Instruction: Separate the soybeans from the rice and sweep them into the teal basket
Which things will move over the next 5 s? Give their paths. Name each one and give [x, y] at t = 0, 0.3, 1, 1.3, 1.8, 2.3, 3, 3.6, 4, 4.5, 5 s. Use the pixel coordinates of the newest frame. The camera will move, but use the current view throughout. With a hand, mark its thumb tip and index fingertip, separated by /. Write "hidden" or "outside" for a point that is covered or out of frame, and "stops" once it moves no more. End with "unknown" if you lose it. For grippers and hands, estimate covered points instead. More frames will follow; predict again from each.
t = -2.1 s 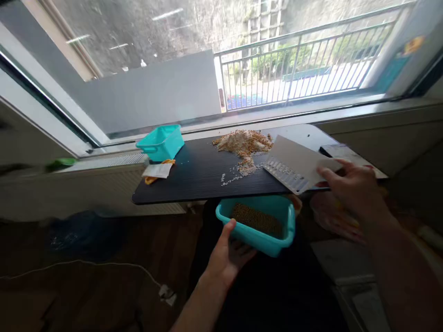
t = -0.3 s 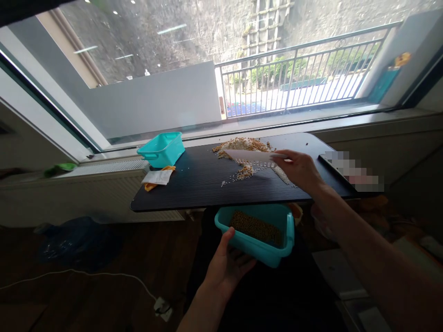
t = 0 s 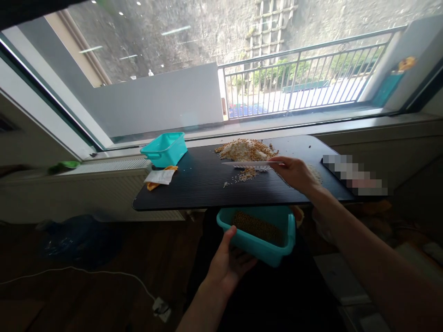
white slotted plastic card: [249, 165] [249, 171] [252, 185] [253, 192] [252, 190] [274, 196] [262, 203] [252, 203] [272, 193] [271, 191] [270, 194]
small batch of rice and soybeans: [246, 174] [246, 176] hidden hidden hidden [250, 192] stops
left hand: [232, 226]/[243, 231] [233, 224]/[244, 231] [234, 225]/[246, 232] [236, 226]/[247, 231] [238, 226]/[249, 229] [238, 230]/[247, 232] [242, 228]/[249, 229] [236, 215]/[249, 222] [240, 227]/[245, 230] stops
right hand: [269, 163]/[266, 161] [271, 170]/[268, 169] [278, 185]/[274, 183] [282, 193]/[277, 192] [281, 188]/[276, 186] [302, 207]/[301, 202] [296, 212]/[293, 207] [286, 211]/[283, 207] [304, 206]/[301, 199] [300, 203]/[297, 198] [301, 208]/[298, 201]

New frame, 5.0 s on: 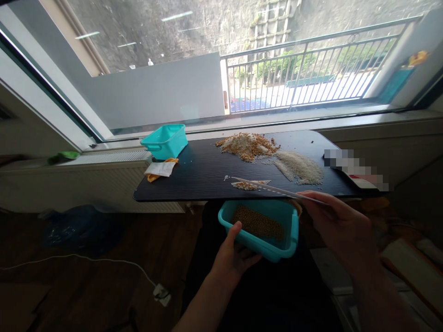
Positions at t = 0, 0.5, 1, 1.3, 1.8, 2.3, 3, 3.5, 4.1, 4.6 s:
white slotted plastic card: [271, 188] [279, 192] [279, 197] [280, 184] [264, 176] [256, 170] [262, 180] [268, 185] [271, 190] [271, 190]
right hand: [302, 202]/[299, 195] [310, 205]/[307, 197] [308, 207]/[305, 201] [312, 194]/[311, 189] [290, 177]/[290, 173] [281, 168]/[279, 165] [288, 177]/[288, 174] [297, 183]/[295, 180] [302, 186]/[299, 186] [301, 188]/[299, 187]

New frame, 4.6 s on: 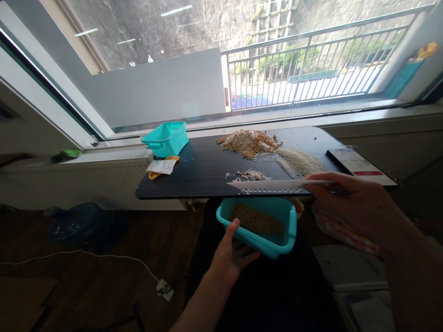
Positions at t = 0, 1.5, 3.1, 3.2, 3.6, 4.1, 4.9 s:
white slotted plastic card: [273, 187] [273, 180] [266, 186] [269, 187] [273, 188] [264, 178] [257, 182]
small batch of rice and soybeans: [249, 177] [245, 184] [249, 175] [248, 176] [250, 177] [247, 185] [247, 186]
right hand: [304, 185]/[301, 184] [302, 181]/[300, 175] [299, 184]/[297, 183] [301, 185]/[298, 183] [308, 187]/[303, 184] [293, 177]/[290, 174] [286, 179]/[283, 177]

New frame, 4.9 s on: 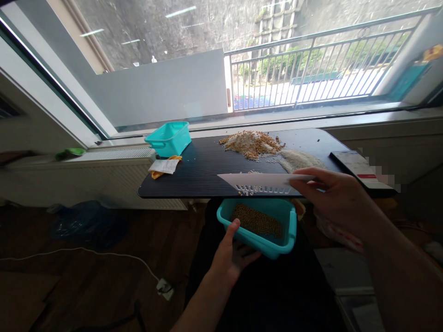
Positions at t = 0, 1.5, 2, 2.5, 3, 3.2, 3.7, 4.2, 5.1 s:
teal basket with soybeans: [258, 226] [251, 225] [254, 227] [265, 229] stops
white slotted plastic card: [260, 184] [257, 186] [296, 171] [296, 174] [288, 174] [285, 174] [289, 177] [292, 179] [288, 183]
small batch of rice and soybeans: [249, 187] [249, 177] [250, 183] [250, 183] [250, 184] [250, 184] [249, 184] [249, 184] [246, 184]
right hand: [290, 181]/[287, 178] [286, 182]/[282, 178] [325, 175]/[322, 170] [326, 177]/[324, 173] [323, 177]/[319, 173] [315, 175]/[312, 171] unknown

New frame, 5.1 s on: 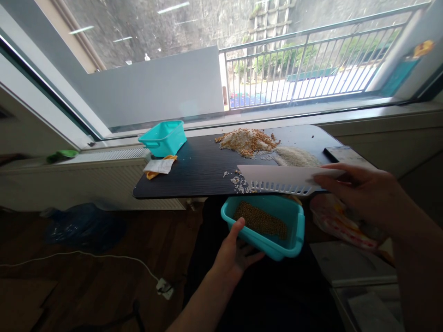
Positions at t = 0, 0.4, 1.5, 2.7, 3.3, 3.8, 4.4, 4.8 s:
teal basket with soybeans: [263, 226] [263, 226] [261, 225] [261, 226] [262, 226] [256, 225] stops
white slotted plastic card: [282, 179] [288, 186] [266, 180] [287, 164] [282, 167] [272, 176] [263, 178] [265, 179]
left hand: [241, 217]/[247, 221] [241, 217]/[247, 221] [240, 217]/[247, 221] [240, 218]/[246, 221] [240, 218]/[246, 221] [234, 217]/[243, 222] stops
right hand: [315, 178]/[314, 175] [320, 181]/[321, 180] [290, 177]/[290, 177] [311, 164]/[312, 163] [310, 166]/[310, 165] [304, 174]/[302, 172] [292, 175]/[290, 172] [294, 178]/[293, 174]

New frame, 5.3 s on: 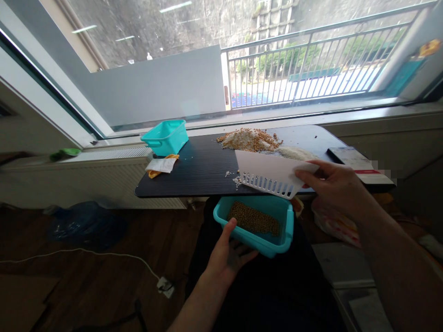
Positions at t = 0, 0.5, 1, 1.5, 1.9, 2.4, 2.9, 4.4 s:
white slotted plastic card: [271, 172] [260, 171] [259, 177] [301, 162] [272, 158] [268, 165] [273, 170] [282, 169]
small batch of rice and soybeans: [243, 180] [244, 180] [243, 183] [252, 175] [251, 176] [245, 178] stops
right hand: [296, 171]/[294, 170] [287, 167]/[283, 165] [287, 173]/[284, 169] [323, 166]/[321, 163] [294, 158]/[291, 155] [292, 160]/[290, 161] [303, 165]/[302, 165] [304, 170]/[305, 169]

